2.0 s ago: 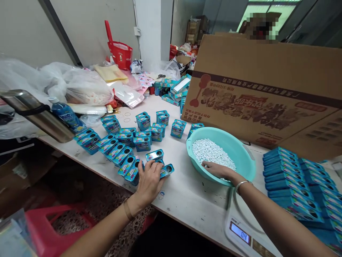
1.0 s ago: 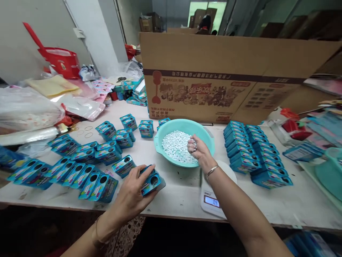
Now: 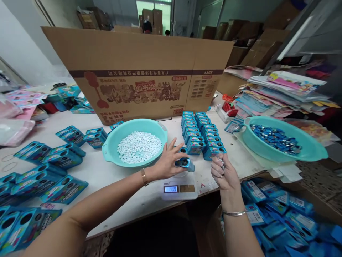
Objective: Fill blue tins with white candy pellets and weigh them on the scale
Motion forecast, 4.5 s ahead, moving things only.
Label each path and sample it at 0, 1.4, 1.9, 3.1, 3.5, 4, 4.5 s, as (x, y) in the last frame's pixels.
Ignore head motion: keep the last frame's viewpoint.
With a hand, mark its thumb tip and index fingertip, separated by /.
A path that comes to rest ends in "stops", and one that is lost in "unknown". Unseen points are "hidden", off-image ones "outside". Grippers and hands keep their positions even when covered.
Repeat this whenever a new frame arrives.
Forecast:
blue candy tin: (184, 164) (176, 152) (166, 132) (135, 141) (148, 135) (181, 157) (178, 157)
handful of white candy pellets: (221, 165) (202, 141) (211, 146) (217, 151) (219, 153) (237, 163) (230, 161)
left hand: (185, 170)/(187, 159) (174, 159)/(177, 142) (166, 135)/(170, 126) (133, 141)/(137, 135) (151, 137)/(152, 129) (181, 165)/(183, 145) (177, 164)/(178, 131)
right hand: (222, 152)/(222, 158) (207, 125)/(204, 133) (215, 131)/(212, 139) (220, 137)/(218, 145) (224, 139)/(221, 146) (242, 150)/(239, 157) (235, 149)/(233, 156)

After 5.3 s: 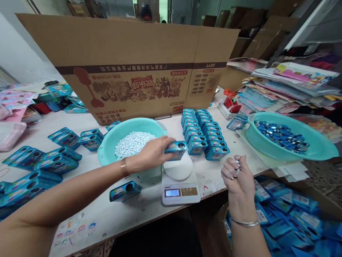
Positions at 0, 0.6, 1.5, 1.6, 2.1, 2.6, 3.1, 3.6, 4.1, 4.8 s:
blue candy tin: (176, 150) (140, 134) (208, 159) (207, 159) (216, 155) (204, 160) stops
blue candy tin: (125, 191) (125, 191) (125, 191) (125, 191) (125, 191) (125, 191) (125, 191) (144, 186) (180, 158) (176, 159)
handful of white candy pellets: (236, 166) (232, 163) (264, 184) (263, 183) (259, 181) (254, 180) (197, 160) (206, 166) (228, 177) (215, 160)
left hand: (176, 153)/(175, 144) (140, 137)/(140, 129) (207, 166)/(205, 158) (206, 166)/(205, 154) (213, 156)/(214, 157) (206, 143)/(206, 145) (124, 159)/(126, 144) (140, 190)/(142, 179) (178, 163)/(178, 140) (164, 165)/(161, 142)
right hand: (242, 153)/(238, 159) (235, 151)/(233, 156) (272, 174)/(267, 179) (272, 173)/(267, 179) (266, 173)/(260, 177) (260, 171)/(258, 176) (198, 147)/(198, 153) (208, 154)/(207, 159) (232, 167)/(230, 171) (218, 146)/(216, 153)

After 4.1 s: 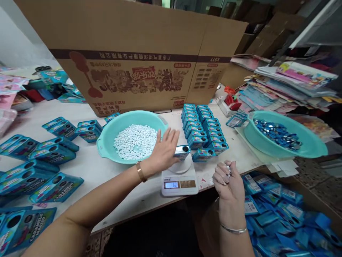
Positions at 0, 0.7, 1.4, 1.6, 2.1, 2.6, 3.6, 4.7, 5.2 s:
blue candy tin: (181, 152) (178, 152) (185, 147) (185, 147) (184, 148) (184, 149) (179, 152) (181, 152) (184, 152)
handful of white candy pellets: (228, 171) (216, 155) (192, 139) (192, 138) (191, 140) (192, 141) (230, 166) (229, 173) (230, 176)
left hand: (179, 157)/(180, 134) (165, 159)/(163, 135) (189, 153)/(184, 147) (188, 152)/(184, 148) (188, 154)/(184, 146) (188, 154)/(184, 147) (172, 160)/(173, 144) (178, 147)/(179, 149) (191, 146)/(194, 147)
right hand: (232, 161)/(230, 166) (220, 141)/(217, 148) (200, 123)/(194, 132) (198, 124)/(194, 134) (197, 125)/(193, 135) (198, 128)/(197, 140) (235, 155)/(233, 166) (234, 161)/(231, 172) (237, 164)/(233, 174)

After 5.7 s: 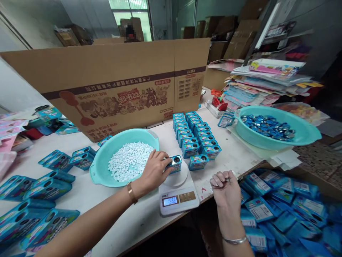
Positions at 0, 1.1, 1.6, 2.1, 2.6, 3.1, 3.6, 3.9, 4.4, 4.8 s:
blue candy tin: (173, 164) (166, 124) stops
blue candy tin: (83, 153) (83, 153) (83, 153) (62, 141) (177, 161) (170, 165) stops
blue candy tin: (82, 161) (82, 161) (82, 161) (56, 151) (170, 169) (157, 177) (125, 205) (129, 200) (126, 200) (126, 200)
handful of white candy pellets: (227, 181) hidden hidden hidden (243, 201) (238, 193) (200, 164) (185, 154) (129, 150) (120, 169)
left hand: (171, 166)/(172, 163) (156, 123)/(152, 110) (74, 168)/(79, 145) (67, 157)/(65, 139) (171, 174)/(177, 158) (158, 185)/(168, 164) (121, 211)/(130, 196) (130, 204)/(135, 190) (129, 204)/(128, 190) (129, 206)/(129, 192)

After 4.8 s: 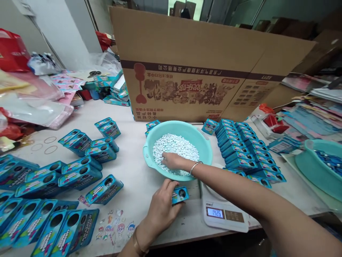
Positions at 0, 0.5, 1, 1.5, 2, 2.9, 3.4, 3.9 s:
blue candy tin: (179, 195) (175, 193) (173, 194) stops
handful of white candy pellets: (165, 158) (179, 149) (255, 159) (261, 169) (262, 166) (265, 166) (265, 166) (326, 208)
left hand: (177, 201)/(180, 186) (177, 199)/(179, 189) (180, 202)/(175, 183) (209, 204)/(213, 185) (240, 179)/(239, 170) (242, 181)/(237, 169) (243, 182)/(237, 170) (239, 191)/(233, 164)
right hand: (160, 161)/(162, 159) (179, 141)/(178, 143) (254, 142)/(250, 150) (272, 152)/(262, 160) (268, 153)/(260, 159) (276, 152)/(265, 159) (273, 153)/(267, 160) (331, 194)/(332, 204)

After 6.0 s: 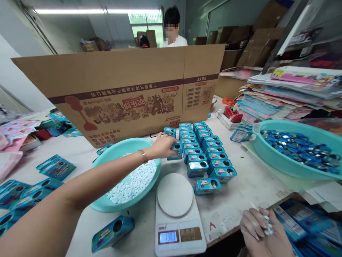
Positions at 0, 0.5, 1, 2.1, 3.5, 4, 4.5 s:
blue candy tin: (175, 150) (172, 136) stops
blue candy tin: (113, 233) (113, 233) (113, 233) (175, 189) (182, 184) (183, 183) (173, 188)
handful of white candy pellets: (267, 226) hidden hidden (229, 211) (185, 174) (180, 181) (174, 165)
left hand: (174, 153)/(173, 150) (172, 137)/(173, 130) (132, 199)/(134, 168) (175, 201)/(172, 165) (183, 193)/(183, 179) (183, 193)/(182, 181) (174, 202)/(166, 175)

